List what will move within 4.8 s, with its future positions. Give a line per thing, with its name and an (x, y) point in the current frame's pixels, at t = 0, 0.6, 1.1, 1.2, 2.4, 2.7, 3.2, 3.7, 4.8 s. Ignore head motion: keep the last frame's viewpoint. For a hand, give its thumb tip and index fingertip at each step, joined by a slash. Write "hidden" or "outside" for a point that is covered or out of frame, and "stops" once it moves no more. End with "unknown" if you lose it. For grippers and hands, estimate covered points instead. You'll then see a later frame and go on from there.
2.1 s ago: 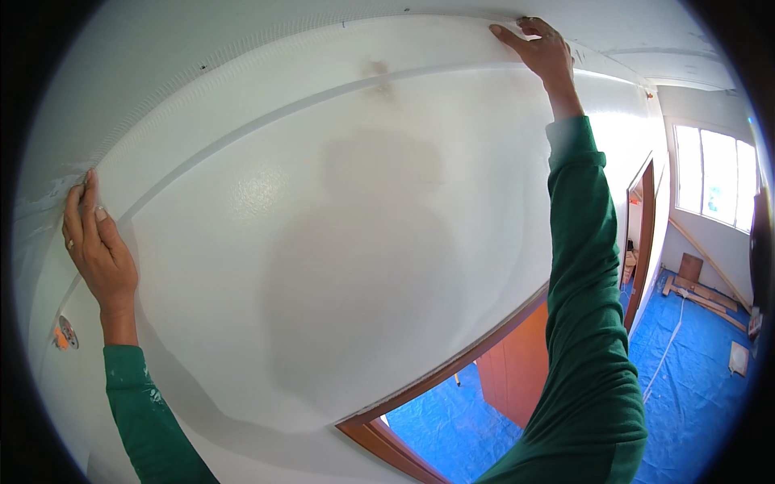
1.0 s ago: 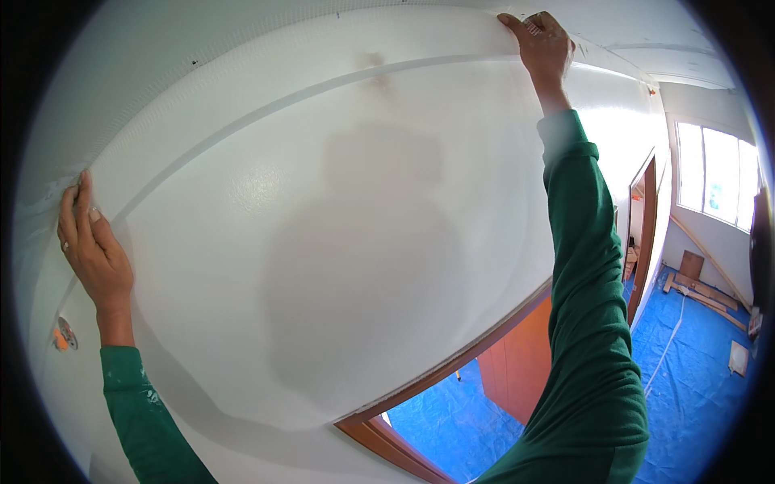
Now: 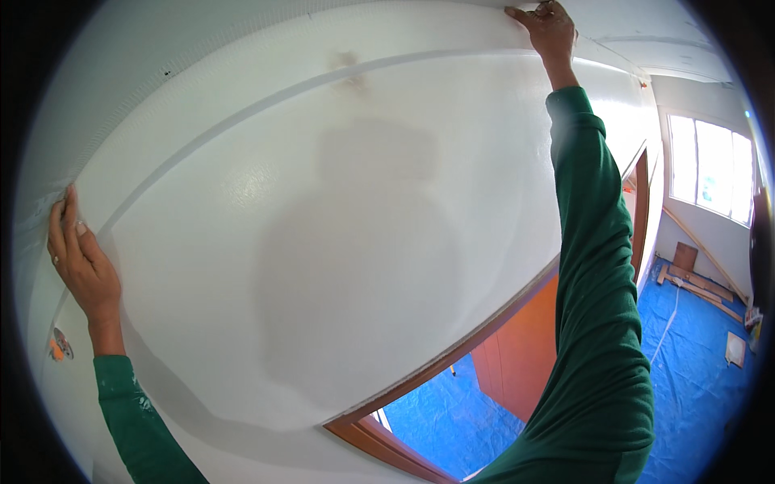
small thin metal blade: (544, 12) hidden hidden hidden (532, 30) (487, 22) (507, 32) (495, 36) (440, 39)
right hand: (510, 13)/(535, 14) (516, 11)/(534, 11) (515, 11)/(543, 17) (515, 12)/(533, 22) (520, 17)/(518, 12) (470, 7)/(472, 2) (492, 13)/(489, 7) (480, 18)/(477, 11) (432, 27)/(431, 18)

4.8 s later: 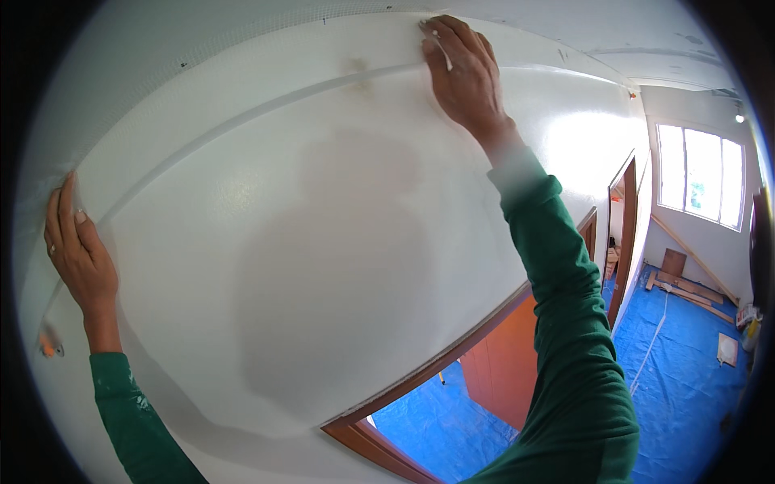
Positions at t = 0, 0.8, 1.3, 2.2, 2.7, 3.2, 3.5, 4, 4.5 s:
small thin metal blade: (441, 51) (478, 47) (520, 40) (314, 33) (358, 33) (399, 36) (420, 39) (414, 33) (516, 37)
right hand: (434, 39)/(433, 31) (462, 30)/(456, 21) (510, 32)/(508, 26) (312, 44)/(314, 37) (191, 115)/(197, 87) (319, 37)/(319, 22) (399, 17)/(395, 15) (404, 27)/(405, 20) (504, 27)/(502, 24)

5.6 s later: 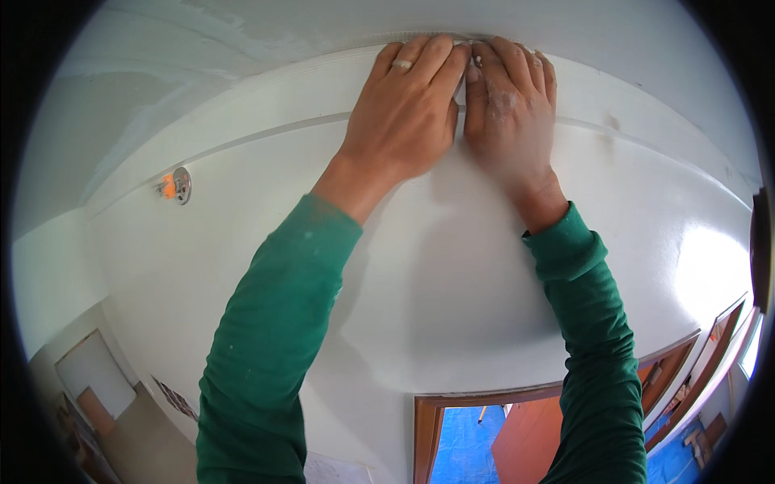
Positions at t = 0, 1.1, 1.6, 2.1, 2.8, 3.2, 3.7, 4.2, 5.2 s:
small thin metal blade: (477, 60) (509, 59) (507, 60) hidden hidden hidden hidden hidden hidden
left hand: (447, 93)/(463, 55) (336, 87)/(323, 59) (357, 86)/(350, 55) (335, 86)/(325, 55) (313, 90)/(309, 58) (306, 91)/(302, 60) (296, 90)/(296, 59) (299, 89)/(298, 59) (324, 89)/(314, 59)
right hand: (475, 72)/(479, 48) (509, 78)/(501, 55) (505, 76)/(498, 56) (517, 78)/(511, 67) (604, 105)/(602, 98) (685, 135)/(682, 128) (710, 142)/(705, 131) (701, 131)/(696, 124) (449, 69)/(446, 60)

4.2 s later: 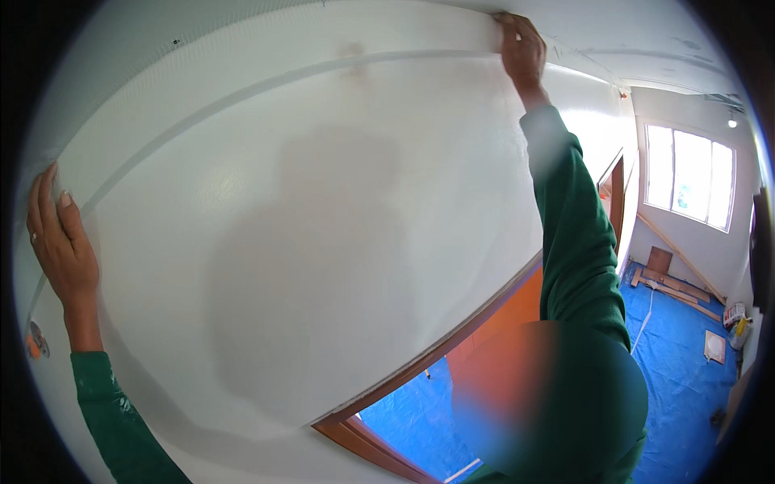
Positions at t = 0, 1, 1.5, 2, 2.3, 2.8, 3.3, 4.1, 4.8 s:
small thin metal blade: hidden hidden hidden (296, 13) (217, 26) (211, 253) (313, 383) (316, 380) (317, 373)
left hand: (62, 197)/(55, 166) (69, 192)/(59, 163) (71, 192)/(60, 163) (69, 195)/(58, 166) (68, 196)/(58, 167) (72, 200)/(58, 168) (76, 191)/(59, 168) (42, 242)/(32, 216) unknown
right hand: (507, 19)/(499, 15) (152, 102)/(150, 92) (296, 22)/(302, 14) (256, 45)/(267, 22) (189, 66)/(174, 57) (200, 254)/(181, 231) (309, 384)/(290, 370) (315, 379)/(294, 370) (313, 369)/(297, 361)

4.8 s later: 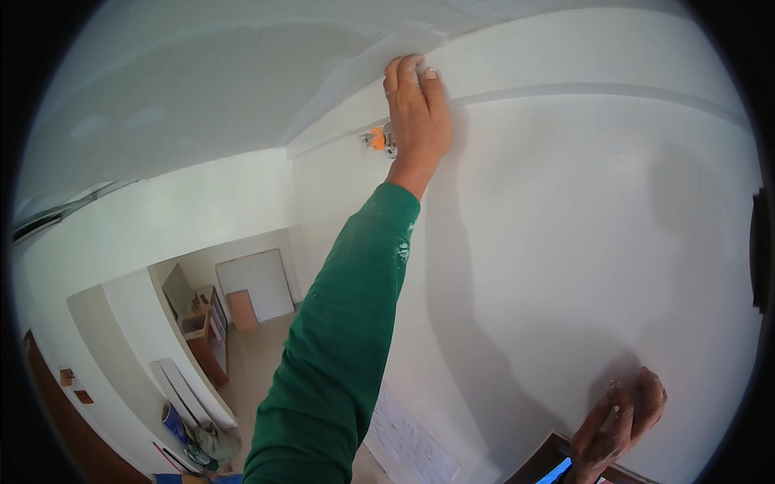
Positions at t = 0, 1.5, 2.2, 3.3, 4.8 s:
small thin metal blade: (614, 410) (619, 395) (616, 394) (614, 397) (620, 391)
left hand: (428, 73)/(423, 57) (422, 73)/(415, 66) (412, 65)/(403, 67) (435, 46)/(407, 66) (420, 97)/(401, 79)
right hand: (615, 404)/(618, 386) (621, 393)/(625, 375) (618, 395)/(622, 376) (616, 395)/(622, 375) (620, 390)/(628, 371)

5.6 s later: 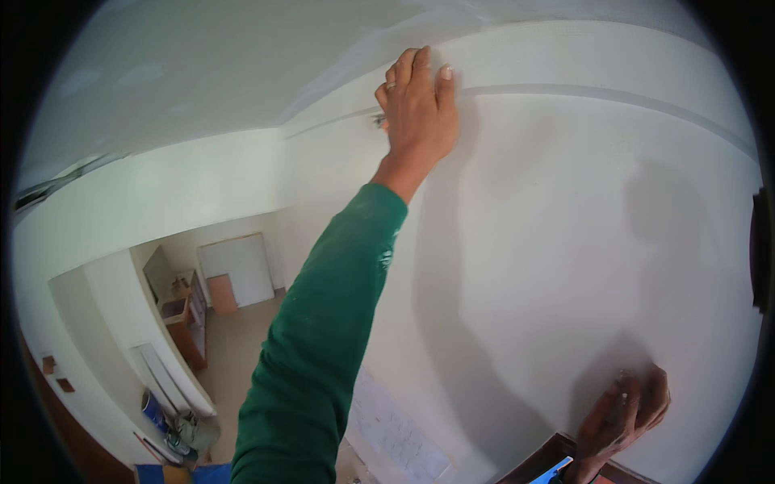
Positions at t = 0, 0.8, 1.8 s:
small thin metal blade: (624, 394) (619, 389) (601, 399)
left hand: (446, 73)/(427, 51) (504, 110)/(488, 69) outside
right hand: (621, 391)/(629, 376) (616, 388)/(621, 375) (601, 394)/(605, 382)

